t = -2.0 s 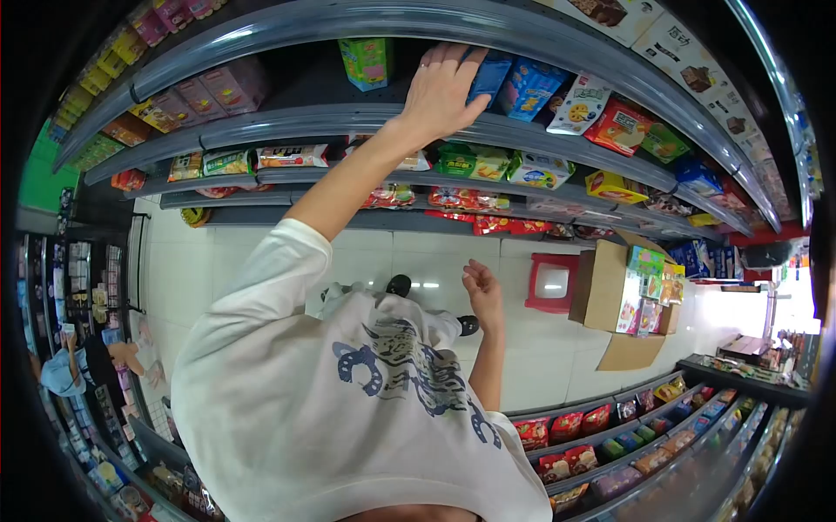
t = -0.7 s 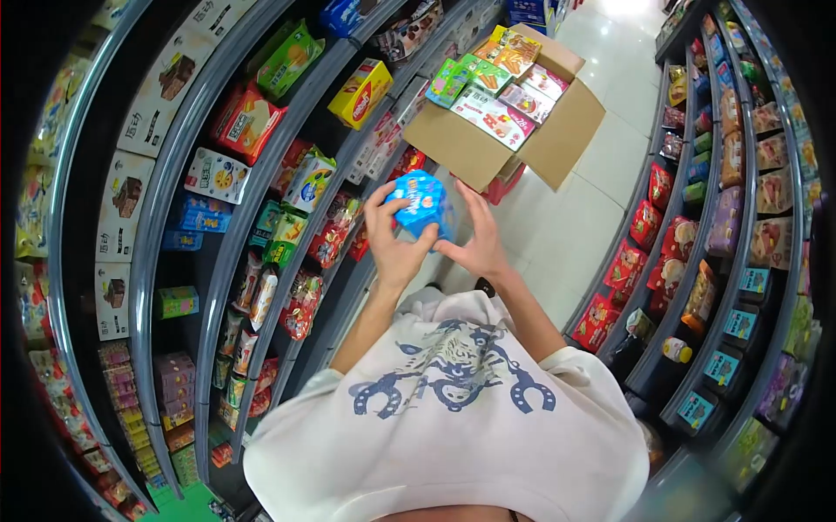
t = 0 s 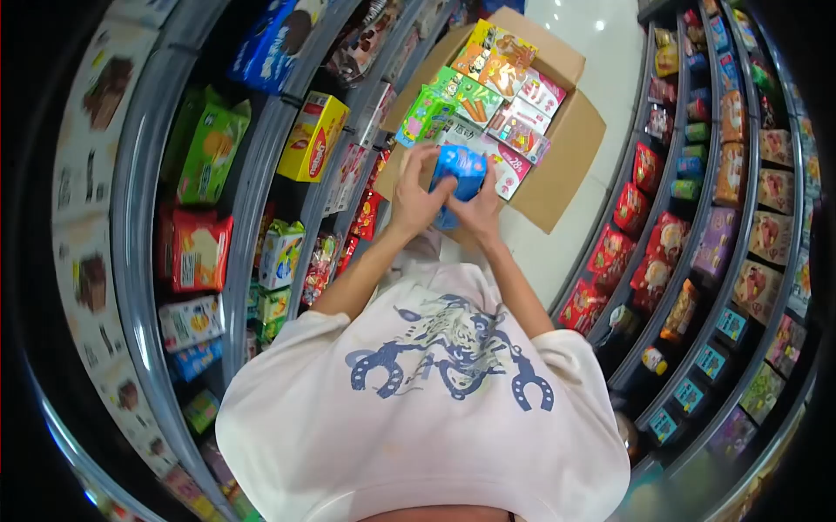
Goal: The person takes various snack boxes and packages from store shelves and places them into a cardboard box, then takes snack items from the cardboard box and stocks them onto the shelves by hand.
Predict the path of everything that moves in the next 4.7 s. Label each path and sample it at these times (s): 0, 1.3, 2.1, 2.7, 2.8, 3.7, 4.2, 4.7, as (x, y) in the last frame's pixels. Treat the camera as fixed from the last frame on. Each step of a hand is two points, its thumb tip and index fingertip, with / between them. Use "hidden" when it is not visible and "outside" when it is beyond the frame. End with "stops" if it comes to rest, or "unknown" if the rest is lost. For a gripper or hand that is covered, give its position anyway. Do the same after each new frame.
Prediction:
blue hexagonal biscuit box: (458, 180) (462, 131) stops
red wafer packet: (199, 251) (199, 251) (199, 251) (199, 251) (199, 251) (199, 251) (211, 244) (210, 238)
left hand: (448, 178)/(435, 151) (410, 123)/(402, 112) (398, 123)/(395, 116) (403, 209)/(388, 201) (416, 234)/(402, 222) (313, 296)/(301, 282) (194, 275)/(180, 264) (201, 265)/(170, 257)
right hand: (442, 188)/(488, 154) (456, 139)/(475, 132) (486, 196)/(495, 190) (521, 257)/(522, 249) (524, 267)/(524, 260) (413, 276)/(415, 261) (297, 272)/(293, 255) (181, 188)/(166, 166)

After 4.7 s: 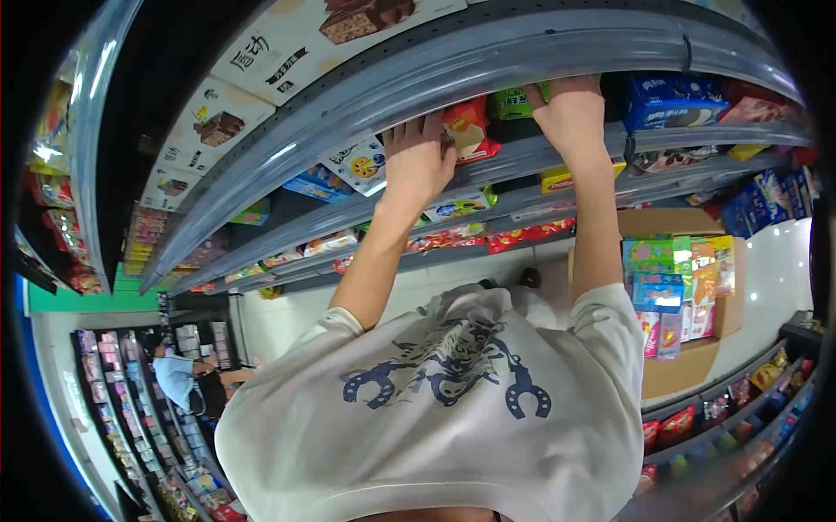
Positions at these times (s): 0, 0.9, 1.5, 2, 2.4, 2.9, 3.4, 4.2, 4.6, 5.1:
red wafer packet: (460, 130) (464, 165) (456, 170) (564, 330) (610, 377) (638, 332) (643, 337) (641, 336) (644, 338) (645, 341)
green cracker packet: (542, 98) (573, 105) (548, 347) (567, 434) (604, 483) (637, 481) (680, 431) (683, 341) stops
left hand: (450, 145)/(439, 103) (442, 191)/(447, 148) (431, 199)/(428, 170) (549, 350)/(562, 323) (605, 378)/(608, 374) (635, 337)/(634, 331) (638, 341)/(627, 329) (630, 348)/(622, 333) (630, 347)/(623, 333) (620, 346)/(610, 333)
right hand: (528, 86)/(541, 57) (535, 112)/(542, 63) (558, 381)/(590, 392) (557, 446)/(581, 449) (597, 492)/(615, 492) (632, 490)/(649, 485) (682, 436)/(690, 427) (689, 341)/(687, 335) (695, 345)/(693, 336) (705, 392)/(701, 386)

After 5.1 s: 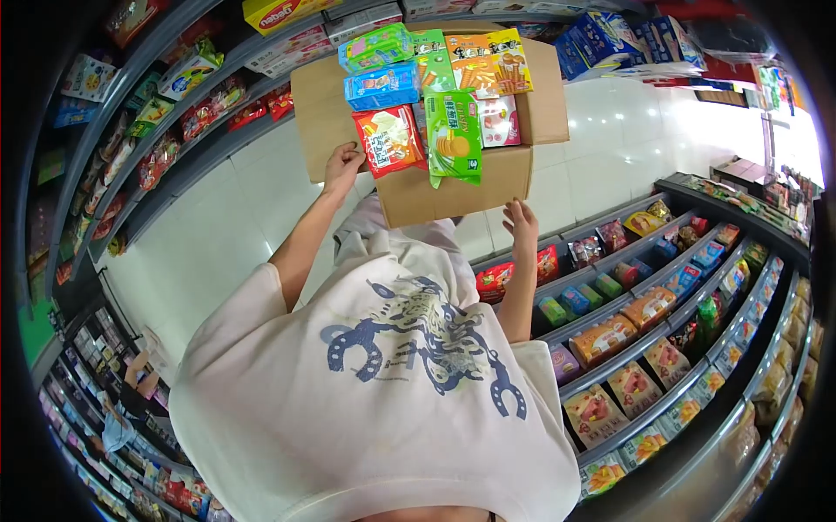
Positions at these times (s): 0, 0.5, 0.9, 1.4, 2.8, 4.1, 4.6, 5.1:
left hand: (363, 154)/(354, 145) (441, 191)/(433, 176) (568, 213)/(571, 199) (626, 192)/(631, 185) (633, 140)/(623, 127) unknown
right hand: (515, 201)/(513, 198) (557, 242)/(552, 237) (582, 252)/(575, 249) (627, 240)/(629, 239) (644, 136)/(640, 129) unknown

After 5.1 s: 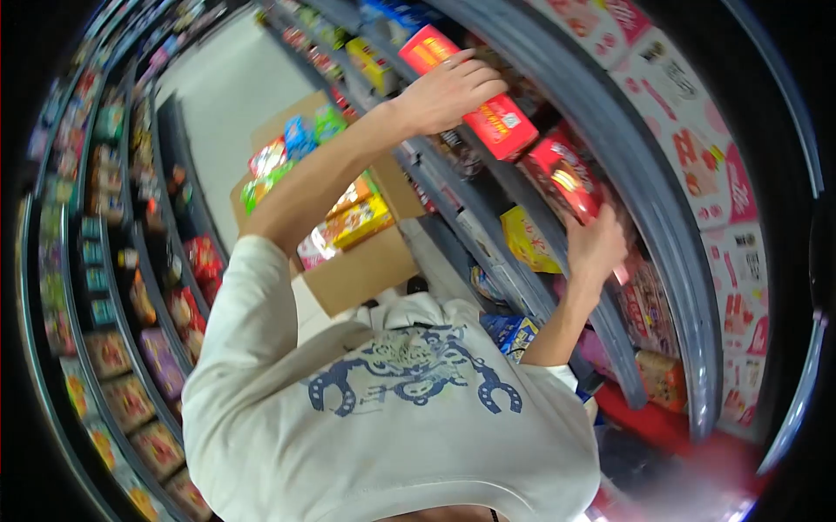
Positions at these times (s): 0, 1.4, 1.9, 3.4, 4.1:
pink and red berry pie box: (469, 93) (310, 266) (309, 251) (305, 243) hidden
red Orion choco pie box: (576, 196) (429, 227) (431, 233) (387, 243) (305, 261)
left hand: (464, 107)/(502, 87) (287, 256)/(296, 258) (287, 242)/(293, 249) (293, 266)/(282, 262) (286, 262)/(288, 254)
right hand: (569, 215)/(605, 188) (446, 255)/(459, 210) (451, 261)/(464, 218) (394, 261)/(412, 219) (331, 281)/(337, 275)

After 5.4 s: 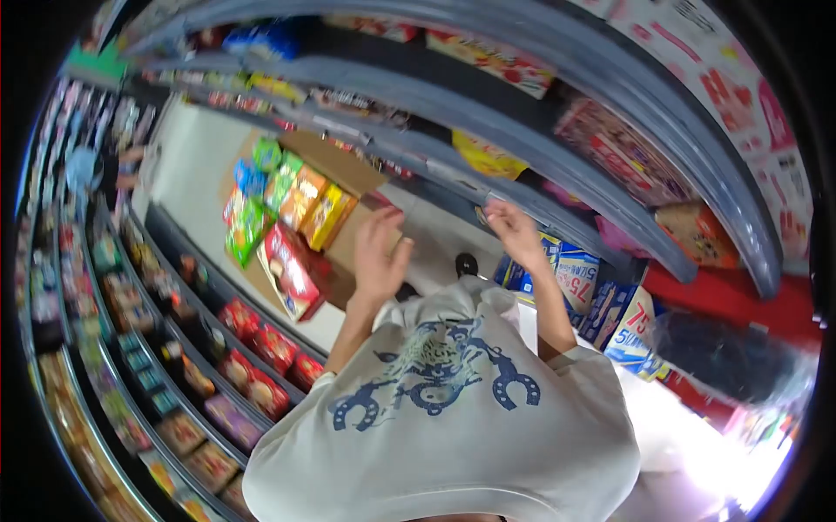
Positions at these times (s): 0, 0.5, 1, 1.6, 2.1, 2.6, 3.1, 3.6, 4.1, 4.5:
clear purple sachima pack with red label: (622, 153) (622, 153) (635, 165) (606, 199) (529, 231) (278, 248) (254, 308) (272, 282) (278, 271) (274, 271)
orange sesame sachima pack: (698, 234) (698, 234) (701, 232) (698, 223) (664, 270) (444, 249) (300, 209) (296, 204) stops
left hand: (401, 242)/(395, 218) (604, 177)/(630, 148) (628, 164)/(655, 143) (603, 222)/(618, 209) (481, 261)/(491, 244) (252, 287)/(245, 267) (238, 330)/(236, 321) (252, 299)/(259, 293) (257, 281)/(264, 287) (246, 285)/(259, 287)
right hand: (491, 217)/(490, 204) (685, 248)/(702, 237) (692, 239)/(726, 223) (689, 247)/(716, 247) (669, 276)/(694, 287) (445, 265)/(471, 230) (297, 193)/(311, 192) (299, 197)/(307, 186) (300, 192)/(311, 174) (317, 187)/(325, 173)

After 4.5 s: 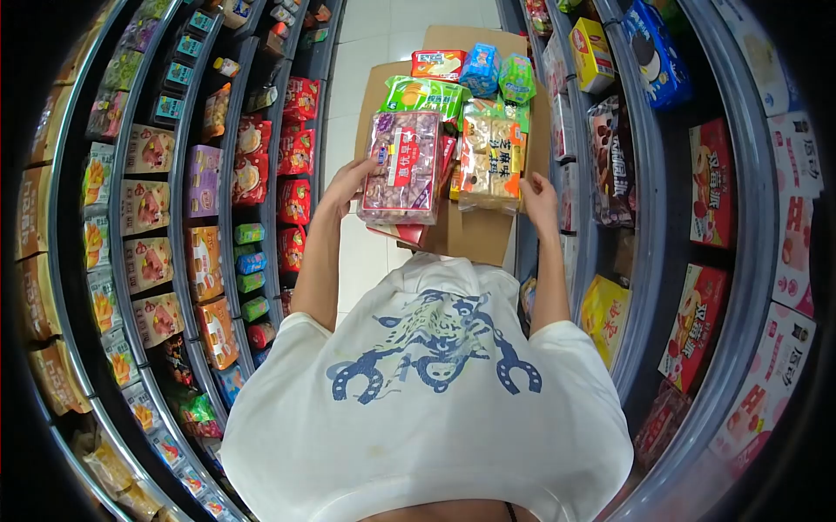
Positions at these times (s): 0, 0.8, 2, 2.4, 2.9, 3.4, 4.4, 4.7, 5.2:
clear purple sachima pack with red label: (402, 167) (398, 169) (475, 336) (557, 450) (600, 490) (609, 488) (622, 461) stops
left hand: (376, 160)/(378, 166) (373, 172)/(380, 169) (429, 343)/(452, 304) (539, 456)/(568, 465) (598, 489)/(605, 507) (614, 479)/(621, 492) (641, 440)/(664, 444) (639, 442)/(662, 443) (561, 410)/(585, 409)
right hand: (520, 181)/(533, 174) (425, 220)/(448, 203) (482, 372)/(508, 334) (521, 434)/(552, 422) (577, 471)/(590, 464) (595, 483)/(609, 474) (598, 474)/(604, 479) (598, 474)/(607, 477) (567, 470)/(577, 472)

